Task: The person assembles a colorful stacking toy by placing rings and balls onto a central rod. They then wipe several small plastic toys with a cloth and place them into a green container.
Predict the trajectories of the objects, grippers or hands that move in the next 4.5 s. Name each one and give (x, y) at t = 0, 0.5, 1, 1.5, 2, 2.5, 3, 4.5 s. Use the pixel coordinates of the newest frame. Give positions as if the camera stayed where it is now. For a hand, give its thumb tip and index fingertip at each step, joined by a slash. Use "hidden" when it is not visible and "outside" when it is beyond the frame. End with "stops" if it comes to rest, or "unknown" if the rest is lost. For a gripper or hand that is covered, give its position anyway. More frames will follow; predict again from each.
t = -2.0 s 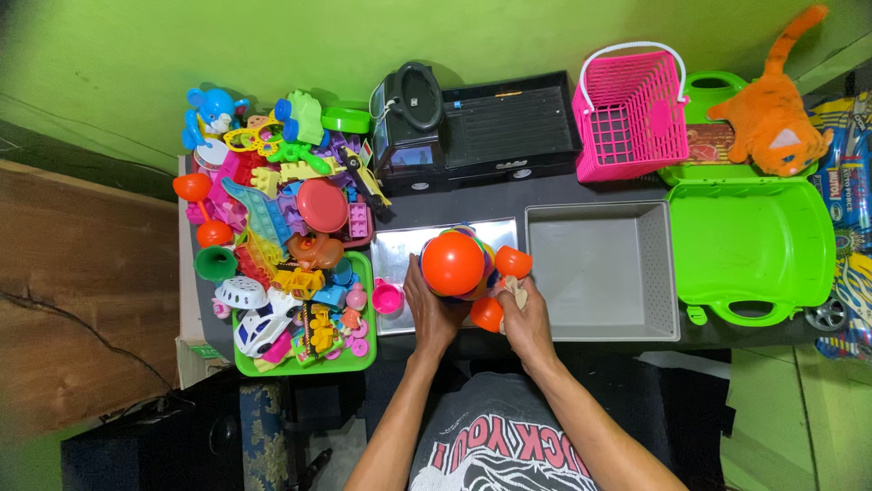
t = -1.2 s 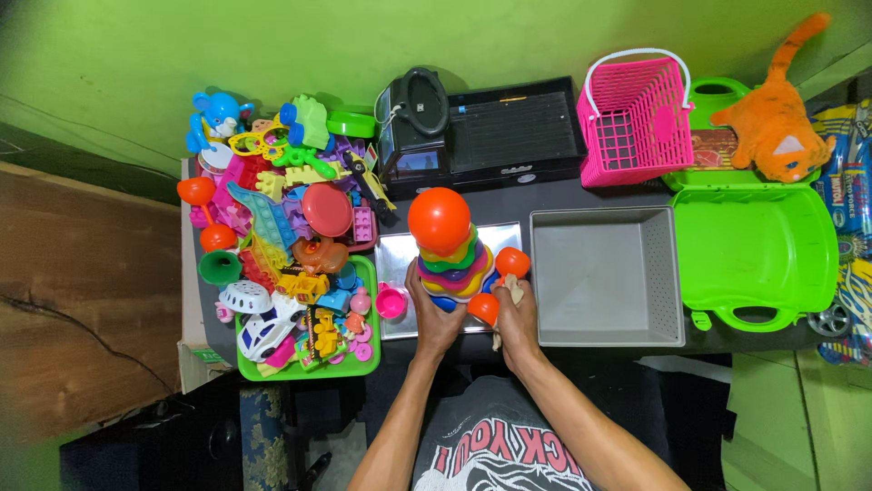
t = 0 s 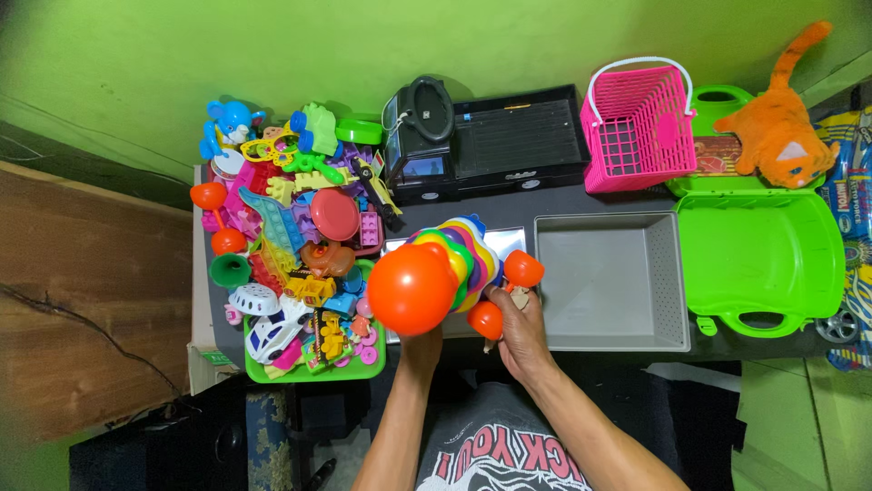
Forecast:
rainbow ring stacking toy with orange ball top: (436, 274) (399, 281) (413, 261) (424, 256) (415, 266) (417, 264) (456, 273) (418, 261)
orange wheel pair on an axle: (505, 295) (516, 297) (503, 244) (503, 246) (498, 249) (493, 253) (489, 250) (481, 240)
beige cloth: (519, 297) (534, 300) (524, 242) (527, 242) (527, 249) (520, 250) (511, 281) (308, 331)
left hand: (438, 291)/(433, 271) (447, 256)/(447, 240) (419, 257)/(429, 243) (407, 251)/(421, 241) (389, 253)/(408, 243) (394, 238)/(421, 228) (409, 244)/(425, 242) (251, 255)/(246, 249)
right hand: (490, 287)/(491, 276) (510, 287)/(503, 273) (510, 236)/(492, 240) (506, 240)/(498, 236) (510, 244)/(494, 246) (501, 251)/(495, 247) (507, 279)/(497, 264) (311, 314)/(305, 304)

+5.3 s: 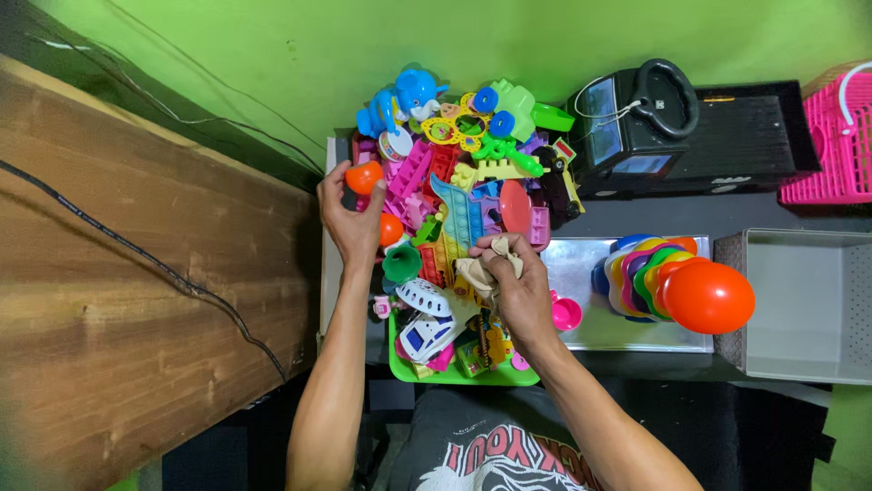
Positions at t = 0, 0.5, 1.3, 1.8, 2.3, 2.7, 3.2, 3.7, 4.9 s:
rainbow ring stacking toy with orange ball top: (664, 284) (664, 284) (664, 284) (664, 284) (664, 284) (664, 284) (664, 284) (664, 284) (614, 268)
orange wheel pair on an axle: (375, 203) (505, 268) (689, 338) (827, 391) (777, 368) (714, 363) (706, 341) (635, 318) (570, 279)
beige cloth: (489, 265) (537, 257) (740, 340) outside (811, 383) outside outside (715, 386) (681, 300)
left hand: (379, 184)/(348, 165) (516, 265)/(498, 216) (652, 404)/(628, 373) outside/(843, 347) outside/(861, 348) (664, 336)/(680, 317) (656, 341)/(670, 332) (636, 328)/(645, 305) (597, 285)/(596, 269)
right hand: (488, 255)/(481, 245) (563, 230)/(532, 216) (749, 397)/(720, 390) outside/(839, 341) (779, 386)/(776, 364) (862, 388)/(813, 359) outside/(852, 325) (695, 360)/(700, 345) (686, 283)/(670, 280)

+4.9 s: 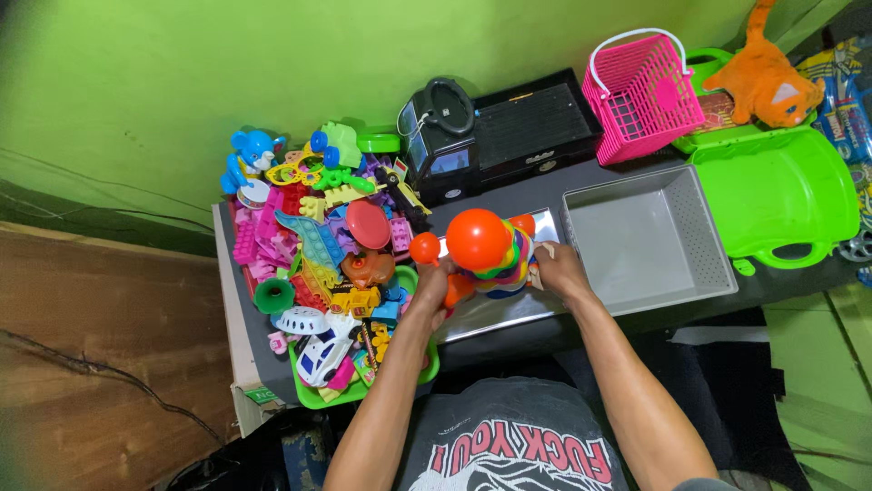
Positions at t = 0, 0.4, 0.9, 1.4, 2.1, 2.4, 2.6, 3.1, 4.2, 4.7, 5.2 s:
rainbow ring stacking toy with orange ball top: (490, 251) (507, 259) (581, 230) (595, 212) (585, 188) (567, 110) (552, 89) (542, 76) (546, 82) stops
orange wheel pair on an axle: (525, 230) (531, 215) hidden hidden hidden (599, 167) hidden hidden (570, 126) stops
orange wheel pair on an axle: (441, 269) (424, 261) (447, 232) (480, 222) (502, 214) (509, 146) (502, 131) (496, 118) stops
beige cloth: (541, 263) (555, 248) hidden hidden (598, 261) (621, 159) (606, 123) (586, 122) (608, 160) (529, 258) (485, 280)
small pink toy cup: (437, 306) (437, 306) (437, 306) (437, 306) (437, 306) (437, 306) (437, 306) (437, 306) (437, 306) (449, 299) (460, 291)
left hand: (455, 267)/(460, 254) (441, 261)/(449, 238) (446, 224)/(460, 230) (485, 222)/(487, 218) (502, 229)/(489, 207) (510, 162)/(501, 143) (505, 145)/(499, 127) (501, 132)/(492, 115) (574, 170)/(547, 148) (481, 273)/(459, 248) (473, 305)/(455, 267)
right hand: (537, 247)/(530, 249) (539, 238)/(522, 240) (584, 220)/(562, 217) (582, 202)/(564, 199) (589, 220)/(576, 217) (601, 135)/(587, 142) (595, 107)/(583, 111) (585, 103)/(583, 86) (610, 142)/(607, 123) (527, 243)/(512, 236) (479, 276)/(473, 266)

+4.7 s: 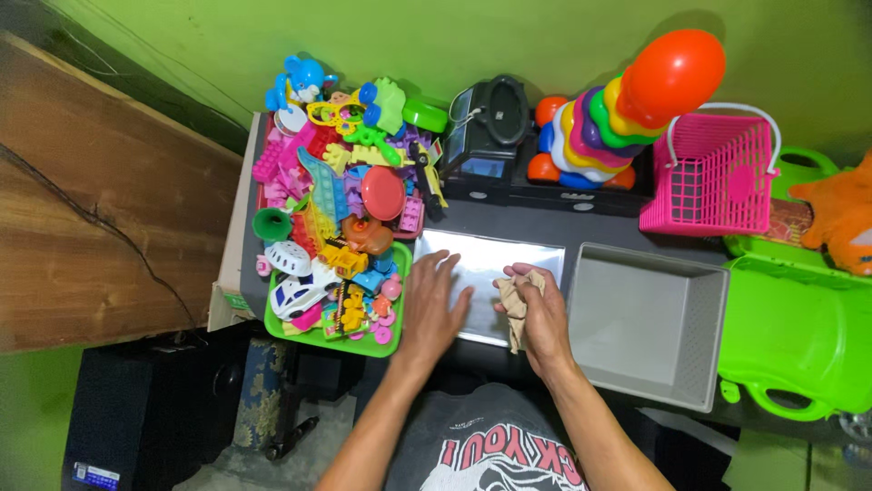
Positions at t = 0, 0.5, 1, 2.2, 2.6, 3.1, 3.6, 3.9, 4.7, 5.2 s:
beige cloth: (518, 296) (470, 299) (474, 315) (513, 274) (541, 268) (584, 257) (556, 263) (553, 249) (539, 278) (606, 259)
small pink toy cup: (435, 300) (446, 298) (468, 294) (480, 266) (504, 269) (533, 267) (531, 260) (529, 253) (519, 272) (524, 269)
left hand: (467, 292)/(455, 261) (451, 316)/(447, 275) (468, 319)/(460, 272) (493, 290)/(486, 245) (512, 294)/(502, 236) (534, 288)/(520, 226) (538, 284)/(542, 224) (534, 272)/(530, 214) (517, 291)/(524, 245) (543, 282)/(521, 265)
right hand: (521, 281)/(512, 268) (466, 293)/(465, 280) (491, 278)/(477, 278) (504, 277)/(515, 259) (538, 270)/(526, 253) (567, 255)/(587, 240) (549, 270)/(555, 249) (550, 253)/(541, 242) (522, 283)/(507, 269) (611, 254)/(601, 244)

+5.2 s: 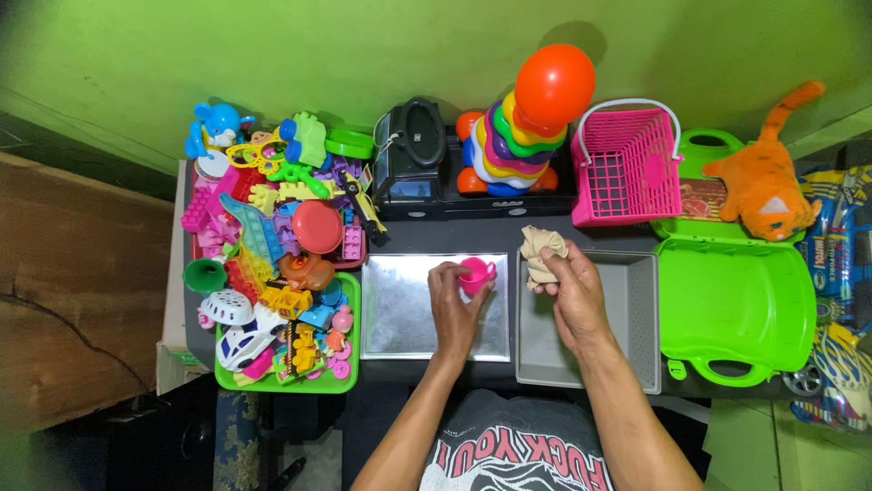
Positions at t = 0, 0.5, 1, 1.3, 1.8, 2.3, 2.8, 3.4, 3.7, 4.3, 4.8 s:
beige cloth: (541, 255) (551, 270) (542, 273) (525, 276) (453, 274) (414, 266) (372, 271) (427, 246) (377, 282) (471, 259) (503, 271)
small pink toy cup: (474, 274) (493, 279) (495, 270) (494, 269) (503, 268) stops
yellow toy sports car: (361, 206) (361, 206) (361, 206) (361, 206) (361, 206) (353, 204) (371, 243) (375, 293) (381, 273) (431, 291) (472, 285)
left hand: (493, 284)/(469, 270) (501, 301)/(488, 283) (496, 289)/(491, 275) (490, 292)/(486, 275) (406, 252)/(392, 232) (400, 258)/(370, 216) (367, 276)/(361, 270) (372, 314)/(363, 286) (378, 306)/(371, 275) (428, 315)/(420, 284) (450, 307)/(458, 288)
right hand: (544, 250)/(536, 242) (552, 267)/(546, 258) (542, 271)/(536, 264) (524, 274)/(517, 268) (451, 273)/(447, 266) (412, 264)/(411, 258) (367, 277)/(378, 263) (422, 240)/(415, 237) (375, 298)/(377, 264) (464, 249)/(449, 243) (504, 257)/(471, 248)

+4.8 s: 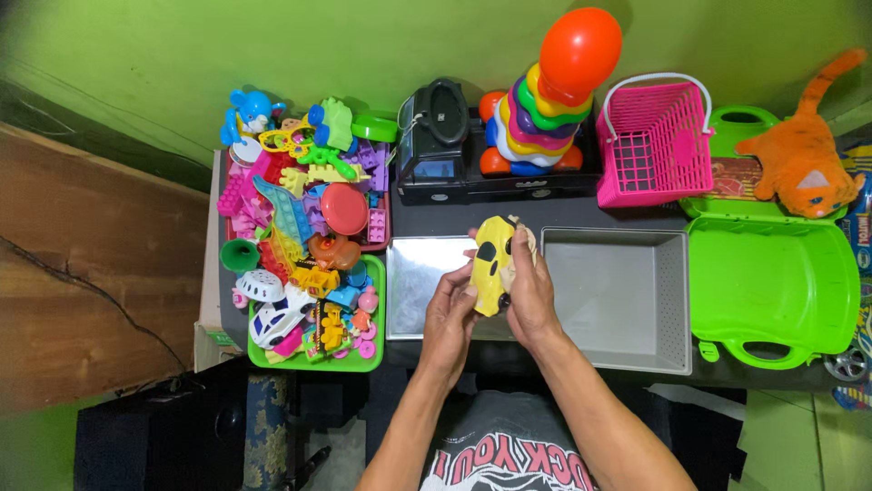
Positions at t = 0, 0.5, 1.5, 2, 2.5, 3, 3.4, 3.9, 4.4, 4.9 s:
beige cloth: (523, 251) (534, 225) (471, 251) (465, 276) (459, 286) (523, 251) (472, 270) (529, 276) (551, 276) (636, 311)
yellow toy sports car: (492, 265) (510, 285) (446, 277) (438, 273) (442, 268) (470, 283) (453, 269) (486, 265) (510, 297) (582, 302)
left hand: (470, 287)/(478, 269) (500, 289)/(515, 275) (447, 280)/(448, 269) (434, 275)/(445, 267) (457, 276)/(448, 252) (464, 289)/(457, 262) (464, 283)/(458, 263) (471, 281)/(464, 261) (513, 313)/(510, 289) (560, 298)/(561, 283)
right hand: (524, 236)/(490, 230) (528, 221)/(523, 194) (467, 233)/(452, 236) (459, 265)/(460, 259) (452, 276)/(458, 257) (513, 235)/(508, 237) (464, 262)/(469, 244) (549, 251)/(529, 240) (545, 262)/(547, 255) (667, 303)/(646, 287)

